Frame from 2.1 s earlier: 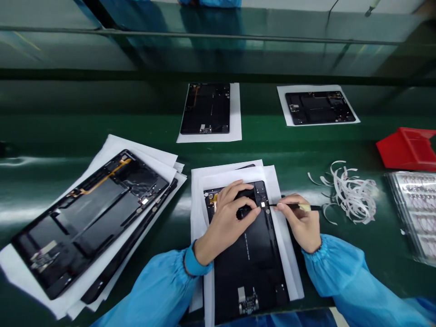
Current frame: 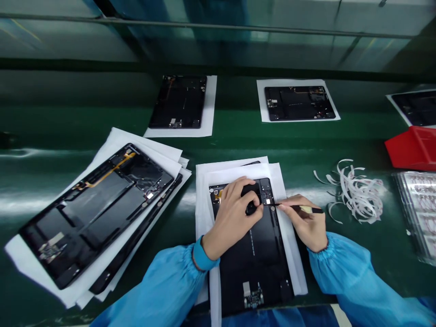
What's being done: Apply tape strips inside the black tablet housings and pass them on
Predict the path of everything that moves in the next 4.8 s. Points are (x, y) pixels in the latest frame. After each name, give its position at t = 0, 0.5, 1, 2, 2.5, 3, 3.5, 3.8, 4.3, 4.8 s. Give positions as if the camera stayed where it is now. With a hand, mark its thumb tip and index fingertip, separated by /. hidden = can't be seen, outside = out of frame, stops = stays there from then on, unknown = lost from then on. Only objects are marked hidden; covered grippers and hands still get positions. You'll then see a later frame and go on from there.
black tweezers with cream band: (301, 208) (245, 205) outside outside (280, 227) (384, 212) (265, 226) (260, 213) (261, 205) (257, 205)
white tape backing strip: hidden hidden (256, 288) (258, 290) (266, 253) (369, 200) hidden hidden hidden hidden
left hand: (257, 205)/(256, 209) (226, 234)/(223, 241) (251, 302)/(259, 294) (253, 302)/(262, 305) unknown
right hand: (282, 205)/(281, 207) (251, 207)/(246, 202) (274, 321)/outside outside/(265, 301) (286, 233)/(271, 229) (379, 209)/(376, 191) (246, 231)/(244, 204) (240, 221)/(247, 216) (244, 209)/(249, 211) (244, 209)/(248, 210)

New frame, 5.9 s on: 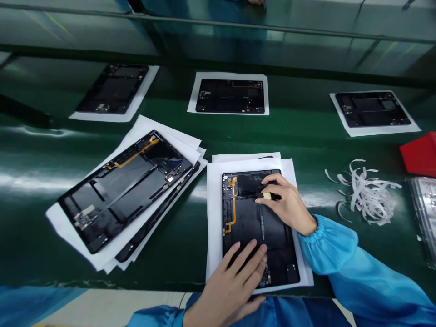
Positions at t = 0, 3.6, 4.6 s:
black tweezers with cream band: (266, 195) (325, 209) (326, 209)
left hand: (266, 297)/(265, 260) (268, 246)/(273, 239) (278, 202)/(280, 205)
right hand: (257, 199)/(262, 200) (302, 208)/(301, 208) (303, 202)/(304, 205)

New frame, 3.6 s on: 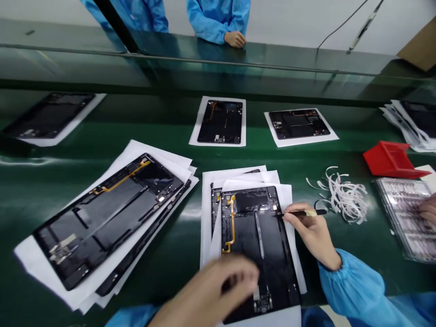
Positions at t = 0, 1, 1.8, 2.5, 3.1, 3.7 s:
black tweezers with cream band: (307, 213) (309, 213) (302, 214) (305, 212) (303, 211) (318, 204)
left hand: (259, 254)/(263, 248) (267, 212)/(269, 214) (266, 212)/(269, 213) (266, 212)/(268, 213) (266, 212)/(268, 213) (267, 211)/(271, 207)
right hand: (287, 213)/(287, 214) (289, 209)/(289, 211) (283, 212)/(282, 213) (284, 209)/(284, 212) (284, 209)/(284, 213) (305, 202)/(298, 207)

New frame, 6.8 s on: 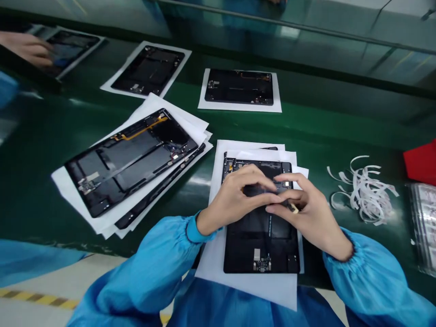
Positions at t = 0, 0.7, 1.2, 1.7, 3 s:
black tweezers with cream band: (293, 207) (280, 193) (276, 192) (274, 192) (311, 191)
white protective sheet: (259, 285) (259, 285) (259, 285) (259, 285) (276, 274)
left hand: (278, 196)/(273, 187) (266, 282)/(272, 255) (266, 276)/(273, 256) (266, 278)/(273, 255) (273, 258)/(264, 212)
right hand: (267, 206)/(273, 182) (266, 191)/(267, 193) (269, 192)/(267, 192) (268, 192)/(266, 191) (292, 189)/(296, 193)

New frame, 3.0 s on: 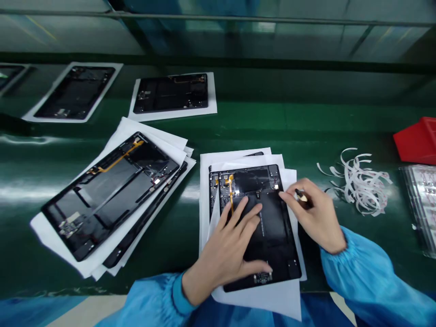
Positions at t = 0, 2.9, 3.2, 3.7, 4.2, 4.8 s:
black tweezers with cream band: (300, 195) (319, 191) (294, 192) (296, 194) (293, 193) (293, 197)
black tablet housing: (258, 227) (214, 84) stops
white protective sheet: (269, 298) (174, 98) stops
left hand: (271, 271)/(258, 221) (243, 259)/(250, 257) (262, 190)/(266, 178) (255, 193)/(258, 196) stops
right hand: (281, 196)/(286, 199) (310, 183)/(299, 194) (284, 189)/(278, 196) (279, 192)/(279, 194) (277, 191)/(277, 193) (276, 196)/(273, 198)

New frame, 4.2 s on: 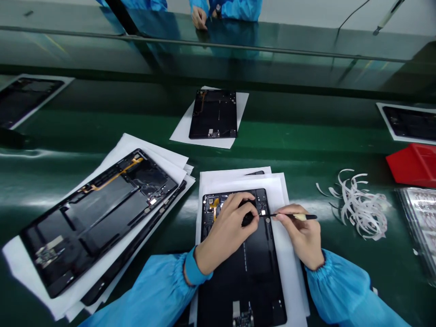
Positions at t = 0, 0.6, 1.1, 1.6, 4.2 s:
black tweezers with cream band: (295, 216) (295, 221) (296, 214) (314, 210) (394, 256)
left hand: (254, 216)/(257, 219) (254, 215)/(257, 219) (253, 216)/(259, 210) (248, 215)/(253, 206) (236, 307)/(239, 300)
right hand: (278, 214)/(278, 215) (277, 219)/(274, 221) (279, 213)/(279, 215) (302, 201)/(287, 206) (369, 250)/(359, 232)

